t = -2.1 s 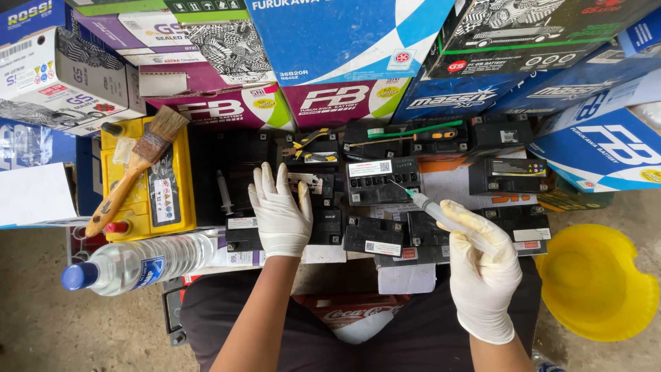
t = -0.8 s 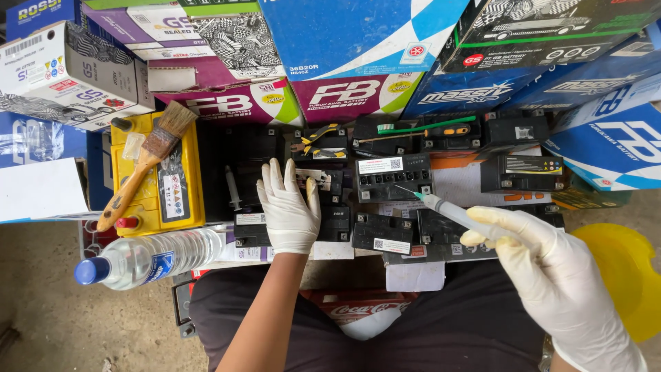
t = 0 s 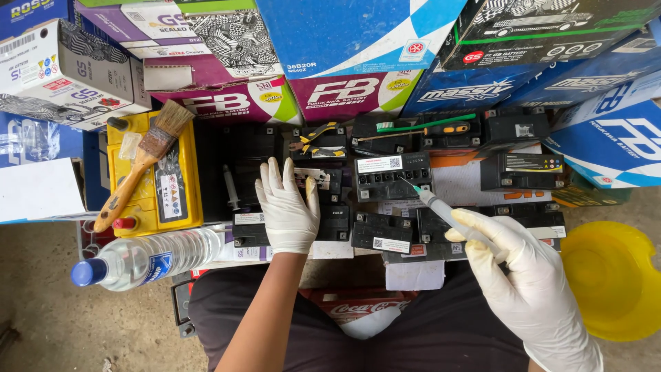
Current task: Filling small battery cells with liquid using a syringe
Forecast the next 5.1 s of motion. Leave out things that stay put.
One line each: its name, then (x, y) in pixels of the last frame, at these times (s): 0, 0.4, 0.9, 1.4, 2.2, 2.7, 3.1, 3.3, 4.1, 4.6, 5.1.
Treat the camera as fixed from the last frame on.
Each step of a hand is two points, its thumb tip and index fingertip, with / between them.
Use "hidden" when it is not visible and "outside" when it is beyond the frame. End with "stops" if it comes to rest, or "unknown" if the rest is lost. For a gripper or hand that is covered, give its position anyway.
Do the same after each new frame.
large clear syringe with green needle hub: (454, 220) (450, 223) (445, 219) (446, 216) (453, 206) (453, 208) (454, 209) (446, 208) (519, 270) (609, 321) (597, 321)
left hand: (312, 182)/(286, 161) (312, 183)/(288, 161) (313, 182)/(288, 161) (313, 182)/(287, 160) (313, 182)/(287, 160) (313, 181)/(287, 159) (314, 183)/(287, 160) (313, 183)/(284, 160) (363, 241)/(344, 206) (574, 340)/(569, 312) (566, 326)/(549, 323)
right hand: (467, 248)/(460, 213) (463, 264)/(451, 214) (460, 258)/(432, 223) (473, 241)/(444, 227) (491, 219)/(462, 209) (489, 226)/(468, 211) (480, 221)/(459, 217) (463, 228)/(444, 222) (519, 328)/(507, 287) (578, 344)/(584, 314) (573, 347)/(588, 310)

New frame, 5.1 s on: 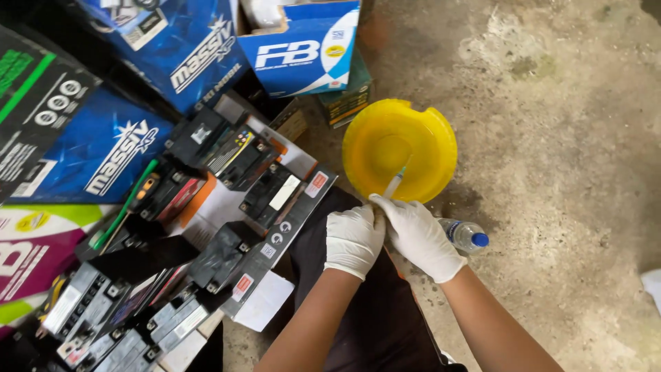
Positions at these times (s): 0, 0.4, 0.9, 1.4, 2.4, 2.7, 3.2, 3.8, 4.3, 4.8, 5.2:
left hand: (380, 213)/(370, 223) (376, 203)/(366, 214) (373, 200)/(364, 213) (375, 204)/(363, 214) (376, 204)/(361, 217) (375, 205)/(362, 218) (377, 210)/(365, 222) stops
right hand: (394, 225)/(372, 193) (387, 211)/(370, 195) (379, 204)/(370, 194) (377, 204)/(373, 194) (378, 207)/(373, 191) (378, 201)/(374, 184) (381, 197)/(377, 181) stops

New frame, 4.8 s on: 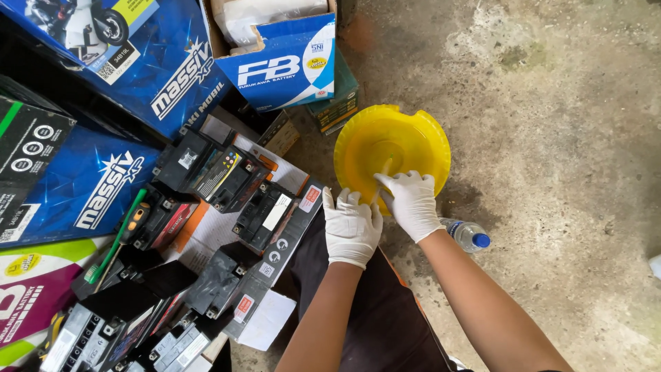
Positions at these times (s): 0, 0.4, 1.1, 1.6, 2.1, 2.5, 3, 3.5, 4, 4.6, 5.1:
large clear syringe with green needle hub: (382, 178) (381, 178) (382, 177) (382, 177) (384, 178) (383, 177) (383, 177) (382, 178) (390, 181) (333, 244) outside
left hand: (377, 207)/(366, 213) (378, 208)/(366, 214) (378, 207)/(367, 215) (378, 207)/(367, 214) (379, 209)/(367, 216) (378, 209)/(369, 215) (379, 208)/(370, 217) (379, 207)/(369, 216) (386, 215)/(370, 219) (337, 358)/(293, 290) outside
right hand: (382, 192)/(378, 177) (382, 193)/(378, 178) (381, 193)/(378, 178) (383, 193)/(378, 178) (384, 194)/(379, 179) (383, 195)/(378, 179) (382, 194)/(375, 175) (383, 194)/(376, 176) (388, 189)/(383, 178) (336, 267)/(318, 246) outside

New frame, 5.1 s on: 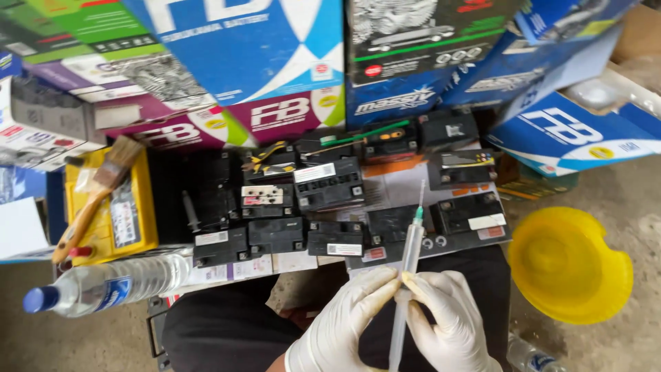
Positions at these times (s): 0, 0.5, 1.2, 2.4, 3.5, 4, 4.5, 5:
large clear syringe with green needle hub: (409, 267) (317, 259) (283, 242) (261, 227) (256, 220) (259, 219) stops
left hand: (396, 366)/(398, 283) (308, 343)/(315, 272) (277, 341)/(288, 244) (207, 289)/(272, 222) (204, 270)/(270, 214) (207, 266)/(270, 213) (213, 262)/(274, 212) (213, 262)/(275, 209)
right hand: (403, 300)/(405, 277) (333, 295)/(322, 262) (368, 194)/(372, 167) (372, 190)/(379, 178) (371, 187)/(374, 181) stops

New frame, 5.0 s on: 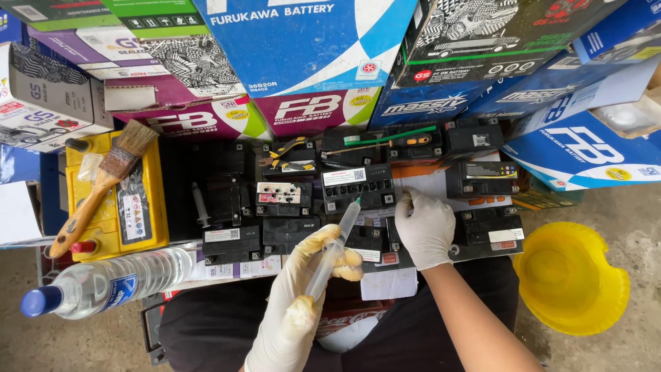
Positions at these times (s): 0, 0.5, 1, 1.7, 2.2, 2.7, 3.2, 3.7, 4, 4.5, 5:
left hand: (307, 301)/(337, 229) (309, 293)/(337, 224) (330, 304)/(346, 231) (328, 283)/(347, 220) (330, 283)/(348, 220) (334, 287)/(348, 224) (339, 286)/(349, 225) (343, 288)/(351, 226) (347, 290)/(353, 227) (349, 291)/(352, 227) (354, 290)/(353, 228)

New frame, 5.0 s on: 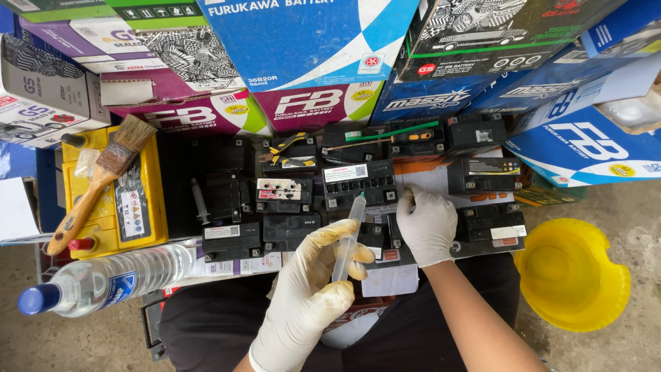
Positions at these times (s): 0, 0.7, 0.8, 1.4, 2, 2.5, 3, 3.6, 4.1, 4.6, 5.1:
large clear syringe with green needle hub: (349, 236) (351, 236) (351, 236) (351, 228) (349, 189) (348, 193) (352, 199) stops
left hand: (351, 288)/(352, 225) (355, 291)/(353, 229) (356, 290)/(354, 228) (356, 271)/(358, 218) (338, 190)/(359, 184) (341, 206)/(357, 192) (350, 217)/(360, 194) stops

